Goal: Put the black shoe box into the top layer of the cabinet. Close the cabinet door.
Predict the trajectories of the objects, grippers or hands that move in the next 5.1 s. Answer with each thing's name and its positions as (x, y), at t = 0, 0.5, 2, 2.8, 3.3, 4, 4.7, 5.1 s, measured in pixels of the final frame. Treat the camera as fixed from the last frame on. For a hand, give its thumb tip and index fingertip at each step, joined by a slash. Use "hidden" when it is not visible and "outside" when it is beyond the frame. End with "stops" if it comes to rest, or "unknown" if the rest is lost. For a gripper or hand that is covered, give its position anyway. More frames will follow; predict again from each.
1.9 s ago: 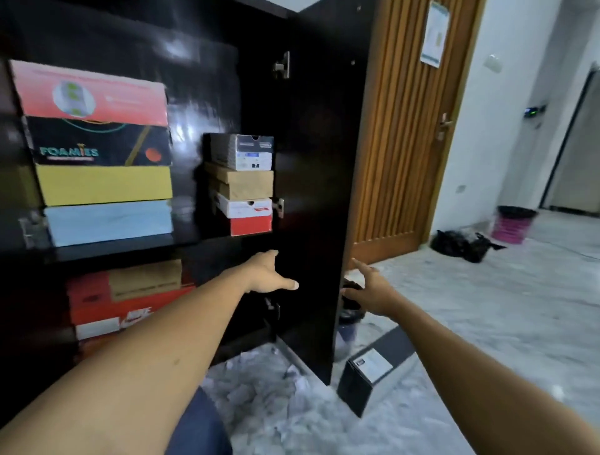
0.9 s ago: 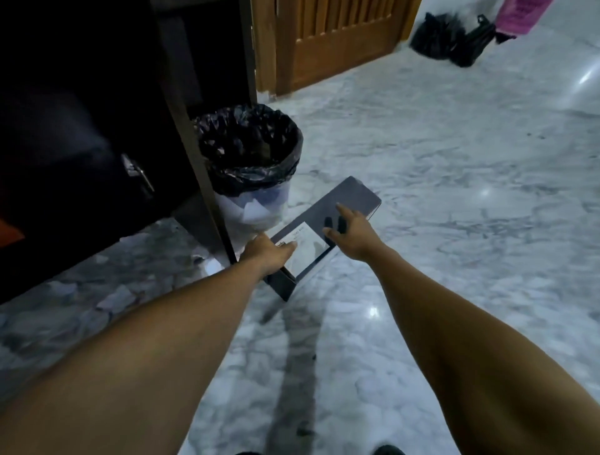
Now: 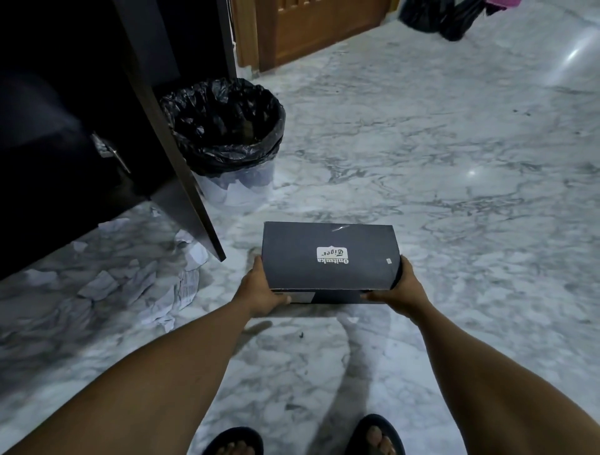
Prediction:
black shoe box: (330, 263) (303, 312) hidden hidden hidden hidden hidden hidden
left hand: (292, 299)/(266, 252) (261, 346)/(224, 264) unknown
right hand: (362, 300)/(387, 260) (346, 355)/(381, 303) unknown

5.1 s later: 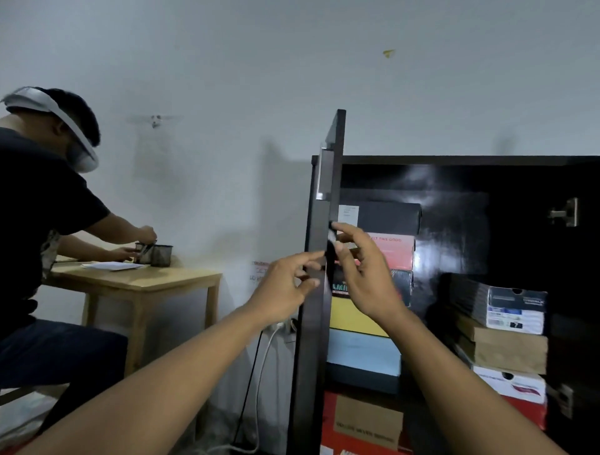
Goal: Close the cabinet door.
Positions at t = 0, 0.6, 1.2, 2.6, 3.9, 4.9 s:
dark wooden cabinet door: (321, 305) (358, 306) (352, 303) outside stops
dark wooden cabinet door: (589, 310) (589, 310) (589, 310) outside (500, 318) outside
left hand: (316, 281)/(325, 249) (395, 298)/(394, 256) (361, 325)/(376, 281) outside (431, 351)/(425, 299) outside
right hand: (339, 242)/(333, 224) (417, 307)/(416, 269) (406, 324)/(414, 283) outside (453, 388)/(462, 339) outside

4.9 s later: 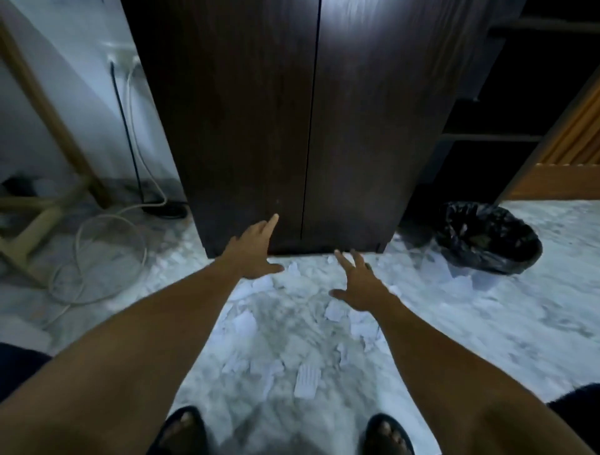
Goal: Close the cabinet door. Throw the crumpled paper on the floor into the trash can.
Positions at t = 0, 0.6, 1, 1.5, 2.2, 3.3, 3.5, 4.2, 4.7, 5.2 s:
bunch of crumpled white paper: (244, 324) (244, 324) (244, 324) (239, 316) (243, 308) (258, 305) (256, 305) (256, 303) (261, 294) (248, 307)
bunch of crumpled white paper: (314, 361) (314, 361) (314, 361) (305, 353) (311, 345) (290, 325) (291, 326) (280, 350) (290, 329) (285, 331)
left hand: (285, 267)/(274, 212) (268, 378)/(255, 352) (242, 325)/(219, 307) (242, 302)/(226, 284) (241, 284)/(238, 272) (265, 314)/(261, 283) (261, 307)/(267, 288) (256, 302)/(266, 284) (264, 291)/(265, 281) (254, 294)/(252, 289)
right hand: (329, 290)/(338, 249) (305, 367)/(320, 341) (306, 315)/(318, 299) (293, 305)/(300, 288) (301, 303)/(298, 274) (273, 315)/(280, 276) (274, 307)/(270, 280) (261, 334)/(267, 302) (288, 312)/(280, 293) (265, 312)/(281, 300)

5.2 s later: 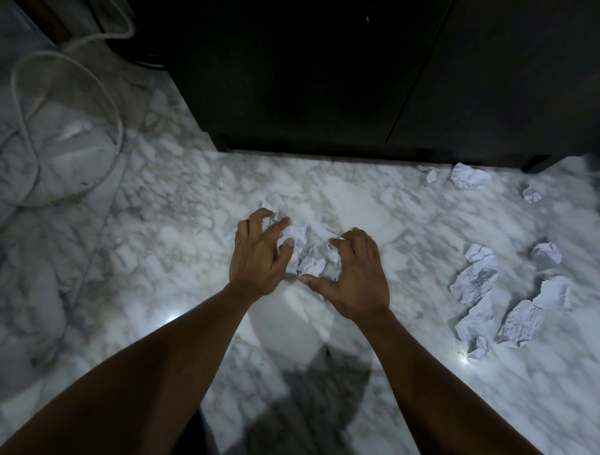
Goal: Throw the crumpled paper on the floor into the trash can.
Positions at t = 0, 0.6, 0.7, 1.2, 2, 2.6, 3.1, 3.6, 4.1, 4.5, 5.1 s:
bunch of crumpled white paper: (279, 242) (267, 254) (270, 255) (271, 266) (274, 273) (277, 274) (278, 274) (318, 271) hidden hidden outside
bunch of crumpled white paper: (328, 259) (332, 255) (330, 257) (336, 267) (345, 281) (353, 270) (362, 266) (436, 275) hidden hidden outside
left hand: (288, 236)/(285, 220) (280, 258)/(283, 226) (275, 268)/(290, 234) (302, 275)/(295, 250) (317, 289)/(288, 253) (283, 267)/(285, 256) (298, 267)/(292, 267) (341, 268)/(332, 260) unknown
right hand: (305, 271)/(333, 246) (327, 280)/(325, 231) (325, 285)/(320, 245) (325, 321)/(322, 245) (337, 261)/(346, 267) (329, 258)/(348, 260) (329, 265)/(352, 263) (388, 271)/(416, 272) unknown

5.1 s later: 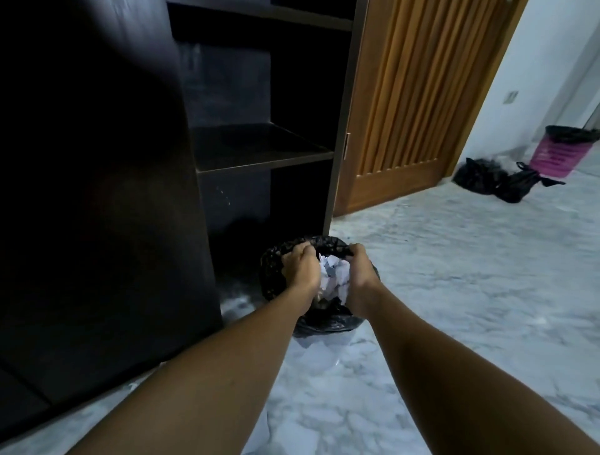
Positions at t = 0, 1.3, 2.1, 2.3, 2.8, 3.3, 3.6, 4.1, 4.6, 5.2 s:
bunch of crumpled white paper: outside outside outside outside (132, 435) (145, 405) (151, 402) (157, 397) (157, 401) (167, 434)
bunch of crumpled white paper: outside outside outside outside (229, 423) (224, 403) (224, 419) (226, 411) (233, 403) (229, 409)
left hand: (309, 249)/(315, 246) outside/(69, 443) outside/(205, 445) outside/(196, 443) (144, 432)/(137, 394) (156, 414)/(159, 385) (173, 408)/(162, 387) (172, 386)/(164, 391) (163, 404)/(170, 388) (173, 427)/(177, 409)
right hand: (347, 247)/(326, 263) (200, 450)/(213, 391) outside/(230, 407) outside/(227, 424) (210, 422)/(225, 386) (210, 397)/(214, 374) (217, 404)/(223, 402) (201, 414)/(221, 404) (221, 402)/(219, 399) (211, 406)/(215, 404)

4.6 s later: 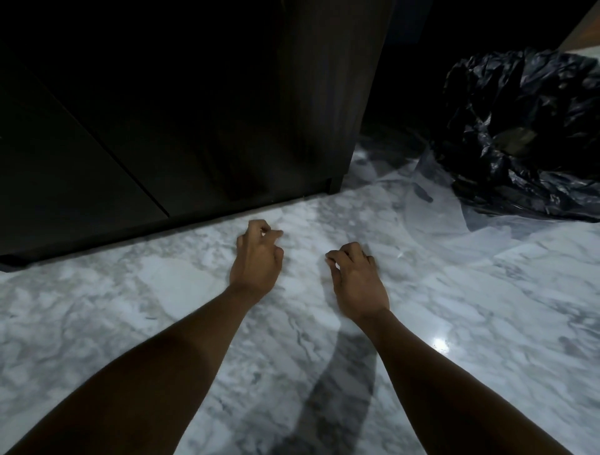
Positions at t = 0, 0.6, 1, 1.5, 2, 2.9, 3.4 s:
bunch of crumpled white paper: (263, 242) (273, 276) (270, 275) (279, 281) (324, 270) (563, 85) (560, 141)
bunch of crumpled white paper: (343, 265) (339, 271) (338, 270) (336, 279) (421, 273) outside (582, 145)
left hand: (272, 246)/(278, 233) (285, 271)/(288, 255) (280, 273)/(275, 245) (292, 272)/(292, 274) (338, 264)/(339, 270) (585, 34)/(589, 64) (592, 27)/(594, 42)
right hand: (335, 262)/(331, 258) (325, 263)/(328, 262) (329, 263)/(328, 263) (320, 272)/(326, 276) (397, 266)/(406, 271) outside outside

